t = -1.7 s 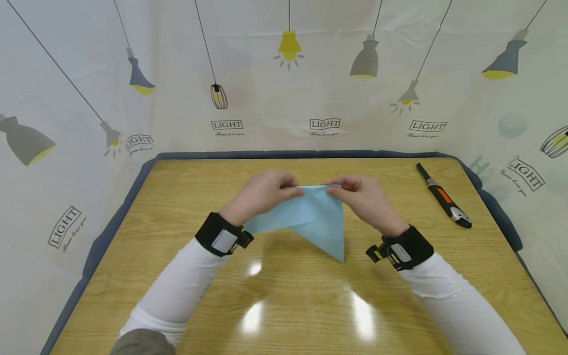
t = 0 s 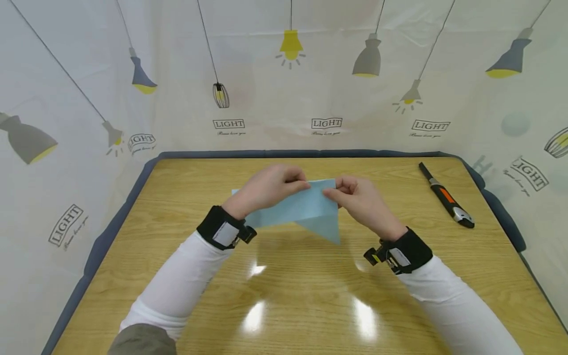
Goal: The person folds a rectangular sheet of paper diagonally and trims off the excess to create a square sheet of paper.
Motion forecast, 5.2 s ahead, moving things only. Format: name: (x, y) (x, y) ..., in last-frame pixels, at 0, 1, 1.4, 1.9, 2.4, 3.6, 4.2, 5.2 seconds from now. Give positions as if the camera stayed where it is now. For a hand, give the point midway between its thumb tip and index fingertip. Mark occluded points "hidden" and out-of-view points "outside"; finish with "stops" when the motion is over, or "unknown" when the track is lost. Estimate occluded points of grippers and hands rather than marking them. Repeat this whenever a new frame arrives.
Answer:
folded light blue paper: (301, 206) (299, 206) (300, 206) (302, 207) (308, 206) (321, 203) (325, 201) (305, 203)
left hand: (306, 187) (312, 187) (308, 191) (297, 195) (291, 195) (278, 195) (268, 192) (305, 187)
right hand: (326, 192) (328, 194) (327, 195) (330, 195) (336, 193) (353, 189) (356, 188) (331, 192)

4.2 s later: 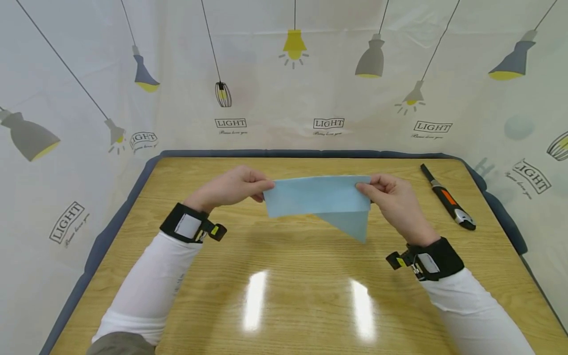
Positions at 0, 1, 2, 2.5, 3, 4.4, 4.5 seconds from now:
folded light blue paper: (328, 201) (307, 203) (295, 208) (294, 208) (293, 210) (300, 212) (299, 212)
left hand: (270, 192) (307, 187) (324, 186) (319, 185) (315, 187) (311, 195) (312, 194)
right hand: (358, 188) (333, 192) (321, 196) (322, 197) (322, 192) stops

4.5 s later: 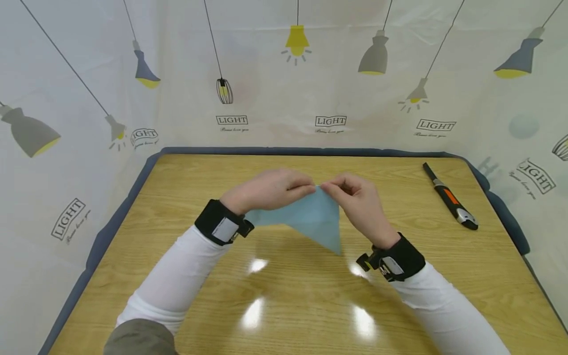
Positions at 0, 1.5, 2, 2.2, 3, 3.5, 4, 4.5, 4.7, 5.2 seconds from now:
folded light blue paper: (301, 211) (306, 209) (313, 205) (314, 206) (323, 203) (326, 201) (327, 197) (325, 195) (323, 197) (317, 205)
left hand: (313, 193) (301, 195) (291, 195) (288, 194) (277, 190) (273, 188) (269, 183) (271, 171) (268, 172) (269, 176)
right hand: (323, 187) (331, 198) (343, 198) (345, 197) (355, 194) (359, 193) (362, 190) (354, 186) (349, 186) (338, 191)

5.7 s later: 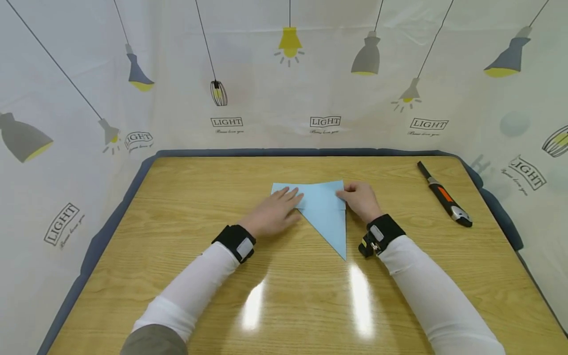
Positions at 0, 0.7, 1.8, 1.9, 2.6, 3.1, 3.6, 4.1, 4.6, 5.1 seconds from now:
black and orange utility knife: (445, 196) (445, 196) (445, 196) (445, 196) (445, 196) (445, 196) (445, 196) (445, 196) (443, 196) (424, 198)
right hand: (336, 193) (337, 188) (331, 211) (330, 214) (318, 227) (317, 226) (319, 225) (369, 201) (427, 188) (410, 196)

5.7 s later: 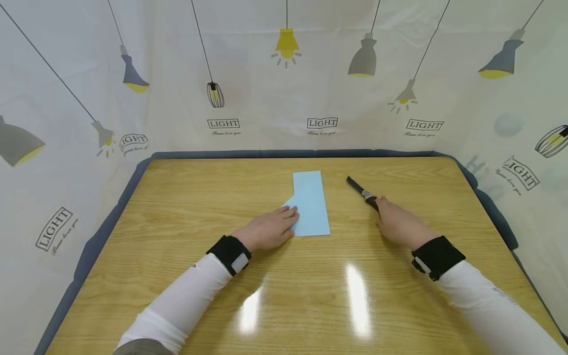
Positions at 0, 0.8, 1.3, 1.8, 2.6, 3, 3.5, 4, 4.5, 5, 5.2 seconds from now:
black and orange utility knife: (382, 207) (365, 210) (363, 208) (358, 220) (358, 224) stops
right hand: (373, 207) (360, 210) (357, 208) (353, 220) (352, 224) (351, 226) stops

